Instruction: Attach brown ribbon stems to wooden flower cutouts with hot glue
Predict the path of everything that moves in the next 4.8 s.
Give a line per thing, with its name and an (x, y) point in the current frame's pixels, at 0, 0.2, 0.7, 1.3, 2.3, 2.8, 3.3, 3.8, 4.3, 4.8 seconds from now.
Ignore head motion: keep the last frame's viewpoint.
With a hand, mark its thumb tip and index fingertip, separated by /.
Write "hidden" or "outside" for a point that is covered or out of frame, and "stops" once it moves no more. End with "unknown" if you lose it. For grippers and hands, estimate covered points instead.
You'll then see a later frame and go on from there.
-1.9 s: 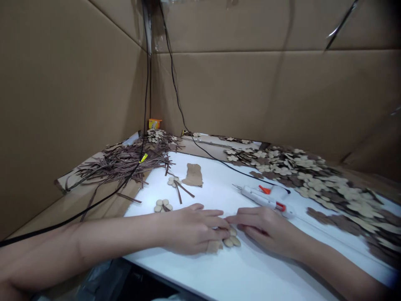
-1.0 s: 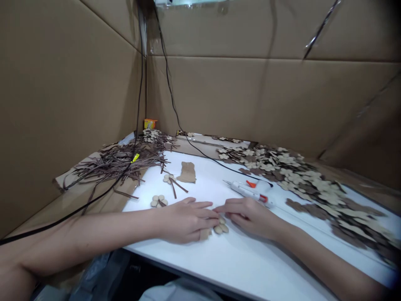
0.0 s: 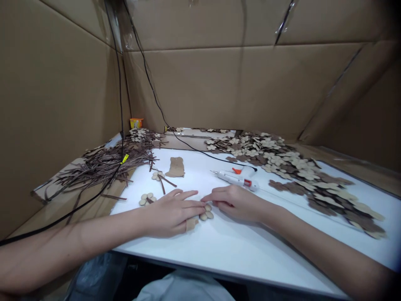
white hot glue gun with orange trigger: (236, 178) (236, 178) (236, 178) (236, 178) (236, 177) (217, 197) stops
wooden flower cutout with brown ribbon stems: (206, 212) (205, 212) (205, 213) (204, 213) (190, 196) (187, 188) stops
left hand: (197, 223)/(209, 211) (196, 218)/(206, 210) (193, 215)/(204, 211) (197, 206)/(206, 205) (184, 198)/(188, 194) (180, 189)/(185, 184) stops
right hand: (218, 202)/(200, 204) (218, 202)/(201, 204) (221, 204)/(203, 204) (256, 176)/(235, 166) (241, 184)/(234, 177) (226, 195)/(218, 193) (225, 198)/(219, 195) (226, 198)/(221, 195) stops

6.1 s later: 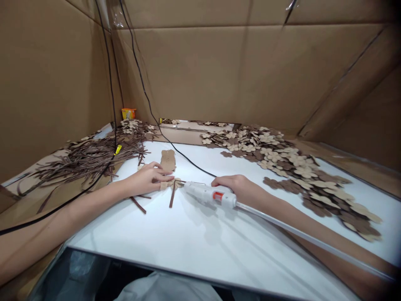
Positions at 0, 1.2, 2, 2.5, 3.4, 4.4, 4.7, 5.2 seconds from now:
white hot glue gun with orange trigger: (209, 193) (227, 175) stops
left hand: (168, 184)/(175, 179) (162, 190)/(171, 185) (168, 198)/(172, 197) (166, 195)/(173, 195) (159, 197)/(173, 195) (165, 188)/(174, 184) (169, 189)/(173, 188) (170, 192)/(174, 190)
right hand: (221, 192)/(213, 192) (248, 170)/(232, 156) (189, 188)/(186, 191) (187, 191)/(182, 186) (191, 189)/(180, 188) (188, 183)/(182, 185) stops

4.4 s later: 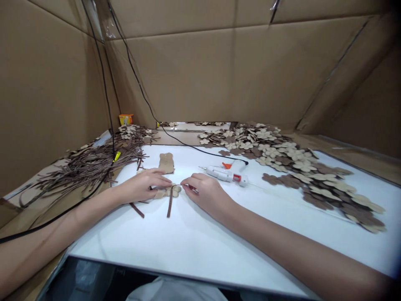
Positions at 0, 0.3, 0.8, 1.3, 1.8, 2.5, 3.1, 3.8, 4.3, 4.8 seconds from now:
left hand: (164, 191)/(173, 186) (168, 191)/(172, 190) (169, 194)/(173, 192) (170, 196)/(174, 194) (169, 196)/(175, 194) (168, 198)/(174, 197) (168, 198)/(175, 196) (168, 200)/(175, 197) (165, 203)/(175, 200) (163, 206)/(171, 203)
right hand: (187, 185)/(181, 186) (187, 187)/(184, 189) (187, 186)/(183, 189) (184, 192)/(178, 194) (182, 196)/(174, 197) (184, 198)/(176, 198) (191, 191)/(176, 190) stops

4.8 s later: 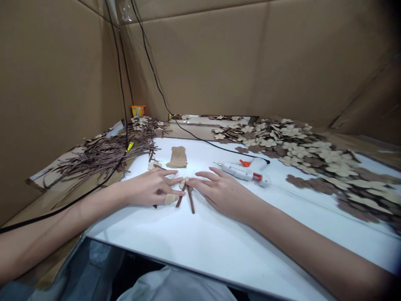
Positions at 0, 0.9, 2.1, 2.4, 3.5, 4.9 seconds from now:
wooden flower cutout with brown ribbon stems: (186, 184) (184, 185) (187, 186) (186, 187) (191, 190) (185, 182)
left hand: (176, 200)/(183, 197) (176, 199)/(183, 198) (185, 180)/(184, 174) (191, 191)/(186, 181) (193, 182)/(190, 178) (195, 172)/(183, 172)
right hand: (203, 188)/(189, 186) (200, 190)/(187, 185) (197, 186)/(194, 176) (195, 192)/(190, 180) (187, 198)/(190, 215) (192, 190)/(200, 209)

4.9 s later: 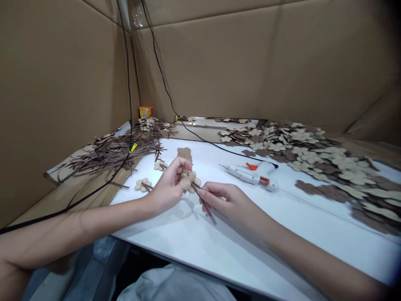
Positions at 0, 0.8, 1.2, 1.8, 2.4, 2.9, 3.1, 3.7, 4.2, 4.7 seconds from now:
left hand: (202, 173)/(190, 172) (199, 183)/(206, 180) (200, 177)/(207, 178) (199, 178)/(203, 178) (200, 182)/(190, 189) (202, 182)/(195, 189) (200, 181)/(197, 186) (199, 184)/(194, 191) (204, 186)/(196, 191) (205, 188)/(195, 195)
right hand: (198, 191)/(205, 209) (197, 197)/(203, 212) (198, 193)/(207, 208) (203, 191)/(208, 204) (206, 190)/(207, 201) (200, 192)/(205, 207) (200, 193)/(206, 208) (200, 198)/(206, 214) (204, 194)/(210, 210) (196, 197)/(203, 211)

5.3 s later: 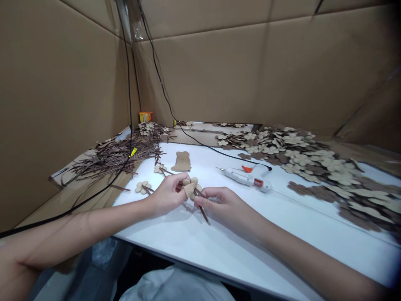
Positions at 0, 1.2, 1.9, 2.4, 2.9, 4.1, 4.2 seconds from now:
wooden flower cutout with brown ribbon stems: (193, 188) (196, 187) (195, 188) (193, 186) (184, 174) (187, 178) (187, 180)
left hand: (200, 187)/(189, 193) (199, 182)/(199, 192) (199, 187)/(193, 192) (200, 185)/(188, 190) (193, 170)/(184, 178) (195, 176)/(182, 183) (196, 178)/(182, 185)
right hand: (195, 195)/(201, 212) (200, 187)/(202, 201) (199, 188)/(201, 206) (196, 194)/(200, 212) (199, 187)/(203, 206) (204, 183)/(205, 200) (205, 181)/(206, 198)

